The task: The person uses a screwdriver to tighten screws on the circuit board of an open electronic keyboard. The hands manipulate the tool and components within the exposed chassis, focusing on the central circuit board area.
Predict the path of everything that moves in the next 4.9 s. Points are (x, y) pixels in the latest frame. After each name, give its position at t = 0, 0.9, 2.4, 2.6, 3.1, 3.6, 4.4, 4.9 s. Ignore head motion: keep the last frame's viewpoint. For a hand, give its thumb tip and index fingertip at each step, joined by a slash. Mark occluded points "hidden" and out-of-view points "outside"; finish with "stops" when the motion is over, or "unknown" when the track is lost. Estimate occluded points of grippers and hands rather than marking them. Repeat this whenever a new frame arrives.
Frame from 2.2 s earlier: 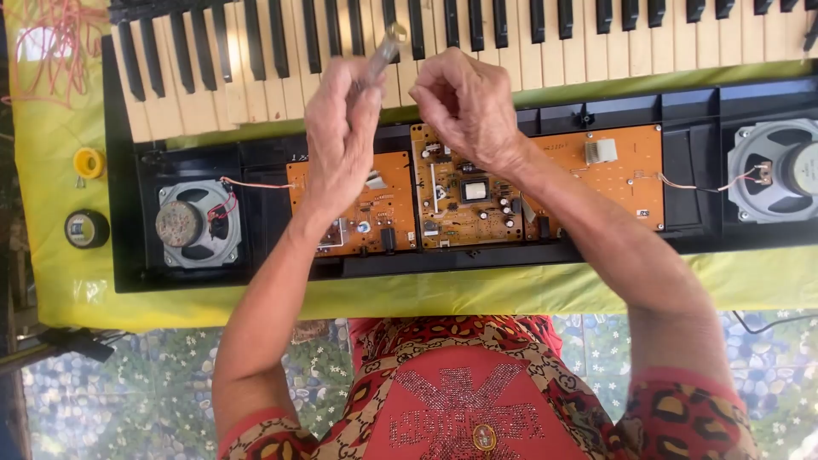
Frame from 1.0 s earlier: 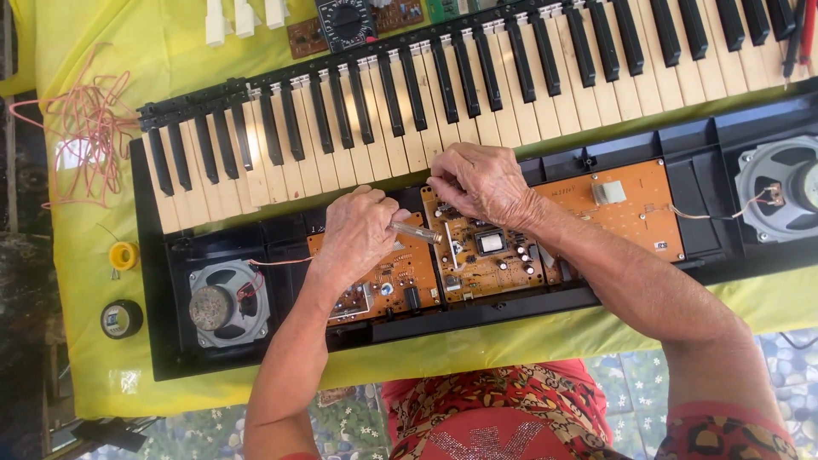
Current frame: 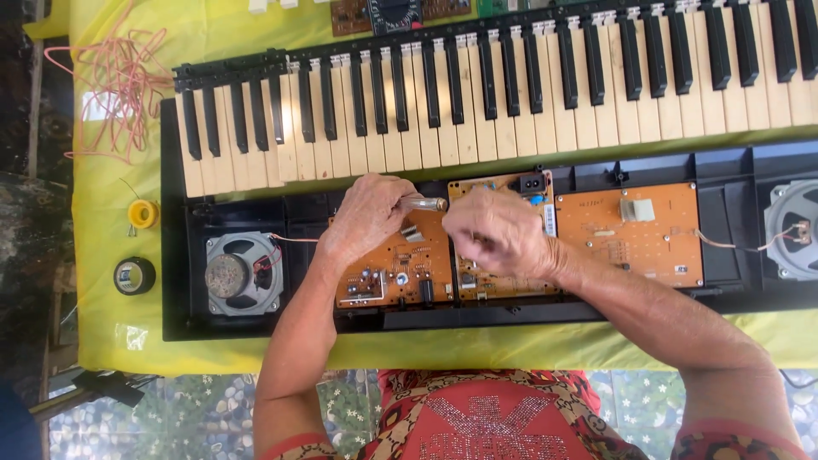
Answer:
right hand: (453, 228)/(443, 225) (407, 302)/(409, 295) (405, 302)/(411, 305) (398, 304)/(408, 304) (381, 303)/(403, 313) (403, 301)/(410, 306) (385, 306)/(400, 305) (393, 303)/(401, 304)

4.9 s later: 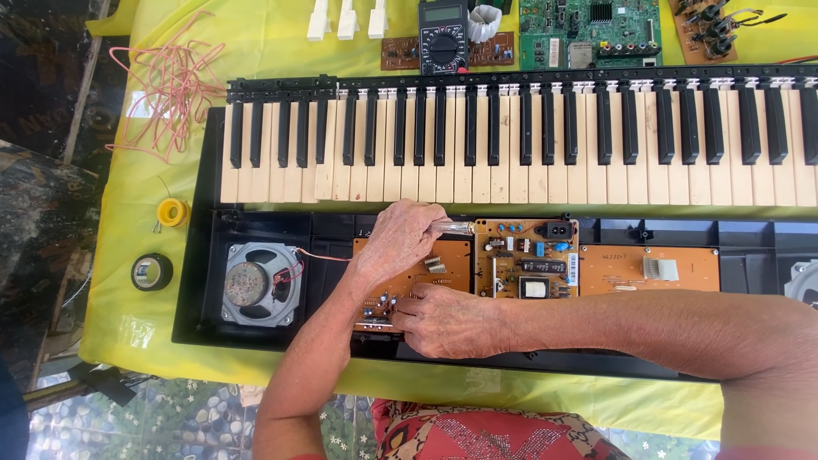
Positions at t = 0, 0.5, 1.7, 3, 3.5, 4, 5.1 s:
right hand: (413, 333)/(420, 334) (410, 332)/(425, 333) (408, 329)/(419, 331) (410, 331)/(419, 328) (406, 324)/(413, 323) (415, 332)/(424, 330) (435, 328)/(435, 325)

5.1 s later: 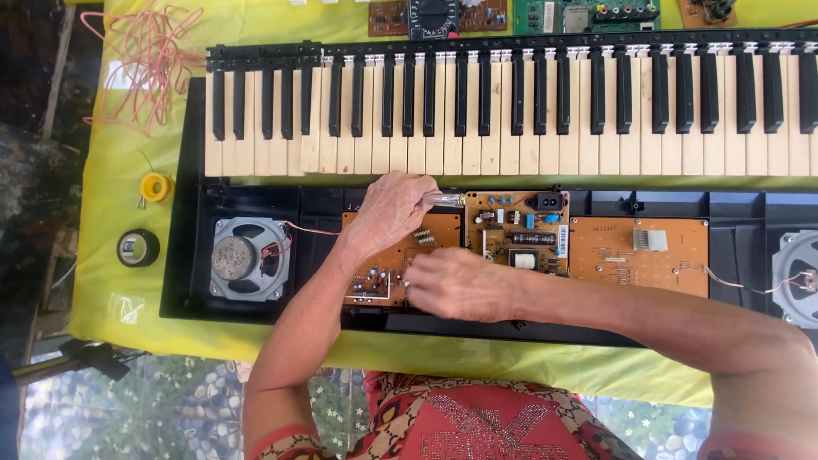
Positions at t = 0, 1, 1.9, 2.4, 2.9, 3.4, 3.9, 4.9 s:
clear-handled screwdriver with brass cap: (433, 199) (461, 292) (458, 293) (454, 296) (453, 300) stops
left hand: (426, 203)/(424, 208) (406, 294)/(412, 279) (436, 332)/(412, 299) stops
right hand: (426, 298)/(427, 295) (473, 295)/(463, 280) (464, 293)/(457, 282) (462, 298)/(456, 282) (460, 305)/(456, 292) stops

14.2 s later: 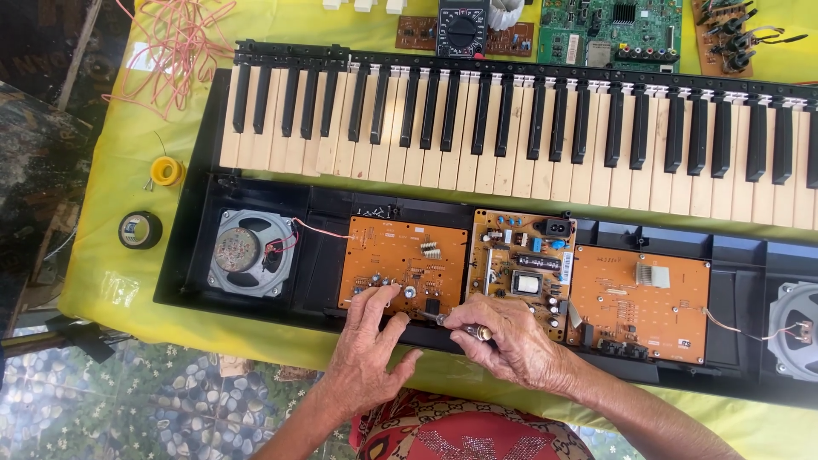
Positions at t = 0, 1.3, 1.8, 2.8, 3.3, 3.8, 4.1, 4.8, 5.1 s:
clear-handled screwdriver with brass cap: (446, 322) (441, 323) (431, 325) (389, 333) (430, 316) (433, 320) (434, 322) (434, 328) (435, 330)
right hand: (453, 333)/(452, 322) (439, 336)/(443, 318) (419, 333)/(426, 317) (386, 335)/(386, 324) (417, 328)/(423, 313) (423, 332)/(428, 314) (421, 337)/(426, 318) stops

